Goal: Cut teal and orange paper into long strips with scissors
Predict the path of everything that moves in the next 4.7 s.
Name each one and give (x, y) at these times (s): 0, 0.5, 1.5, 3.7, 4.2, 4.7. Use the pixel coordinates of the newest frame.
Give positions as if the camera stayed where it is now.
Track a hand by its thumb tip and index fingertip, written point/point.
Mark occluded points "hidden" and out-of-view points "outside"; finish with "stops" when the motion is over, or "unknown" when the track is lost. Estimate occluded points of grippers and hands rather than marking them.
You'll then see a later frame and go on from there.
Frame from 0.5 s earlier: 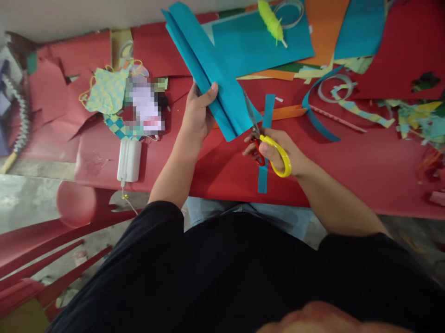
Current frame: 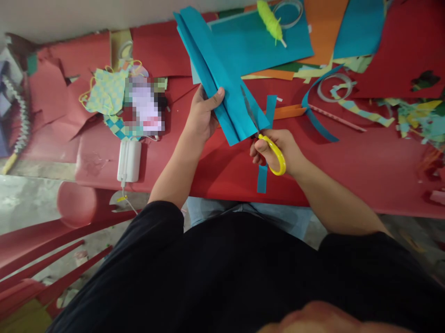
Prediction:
yellow and red handled scissors: (261, 137) (257, 138) (263, 136) (262, 139) (268, 136) (271, 138)
folded teal paper sheet: (220, 79) (220, 76) (228, 79) (236, 93) (242, 104) (246, 109)
left hand: (224, 83)/(217, 69) (224, 81)/(218, 72) (238, 95)/(234, 88) (242, 94)/(241, 99) (250, 107)/(250, 107) (254, 116)/(252, 110)
right hand: (250, 140)/(254, 152) (252, 155)/(247, 145) (253, 140)/(256, 148) (252, 148)/(244, 137) (260, 142)/(253, 147) (263, 136)/(266, 147)

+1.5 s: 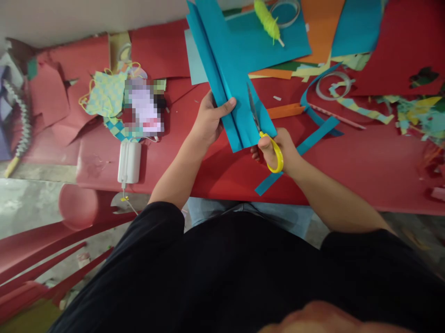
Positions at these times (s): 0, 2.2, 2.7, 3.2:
folded teal paper sheet: (226, 79) (234, 93) (241, 104) (244, 109)
left hand: (236, 95)/(233, 88) (240, 94)/(239, 98) (248, 107)/(249, 106) (253, 115)/(250, 109)
right hand: (252, 140)/(256, 147) (251, 147)/(243, 137) (259, 141)/(252, 146) (262, 135)/(265, 146)

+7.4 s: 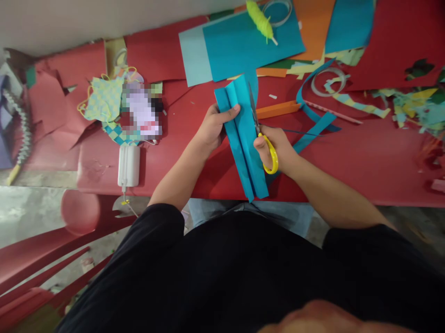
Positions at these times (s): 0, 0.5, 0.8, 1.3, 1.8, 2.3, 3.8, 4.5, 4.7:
yellow and red handled scissors: (260, 135) (257, 137) (262, 136) (263, 133) (270, 124) (269, 124) (287, 101) (250, 142) (245, 138)
folded teal paper sheet: (243, 137) (239, 139) (244, 144) (246, 146) (236, 139) (238, 146) (230, 87) (181, 78) (178, 78)
left hand: (242, 101)/(240, 105) (232, 92)/(234, 101) (243, 101)/(243, 108) (244, 102)/(244, 108) (235, 94)/(236, 100) (236, 95)/(229, 87) (238, 102)/(238, 95) (196, 81)/(186, 76) (185, 73)/(185, 73)
right hand: (252, 140)/(260, 145) (248, 147)/(247, 145) (251, 141)/(249, 143) (253, 133)/(251, 140) (241, 139)/(254, 131) (237, 144)/(253, 130) (291, 96)/(268, 100) (236, 159)/(234, 143) (236, 150)/(239, 140)

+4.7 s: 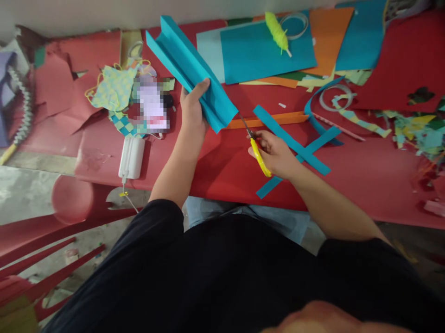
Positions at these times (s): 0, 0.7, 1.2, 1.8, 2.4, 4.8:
yellow and red handled scissors: (254, 142) (255, 142) (255, 143) (254, 143) (259, 142) (266, 142)
folded teal paper sheet: (195, 76) (202, 80) (206, 79) (207, 74) (220, 83) (238, 81)
left hand: (204, 71)/(202, 72) (222, 90)/(238, 84) (227, 94)/(232, 74) (228, 92)/(222, 70) (237, 98)/(226, 75) (248, 118)/(241, 89)
right hand: (244, 152)/(247, 143) (255, 149)/(248, 148) (248, 145)/(246, 146) (246, 149)/(245, 149) (259, 147)/(247, 145) (259, 155)/(253, 147)

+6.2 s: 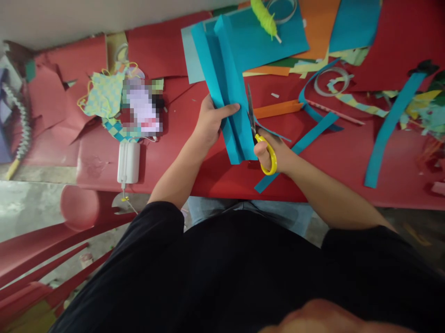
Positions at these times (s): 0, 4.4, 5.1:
folded teal paper sheet: (226, 92) (237, 129) (240, 133)
left hand: (241, 102)/(233, 94) (241, 102)/(232, 96) (249, 110)/(241, 97)
right hand: (248, 146)/(245, 140) (245, 140)/(253, 146) (252, 139)/(254, 142)

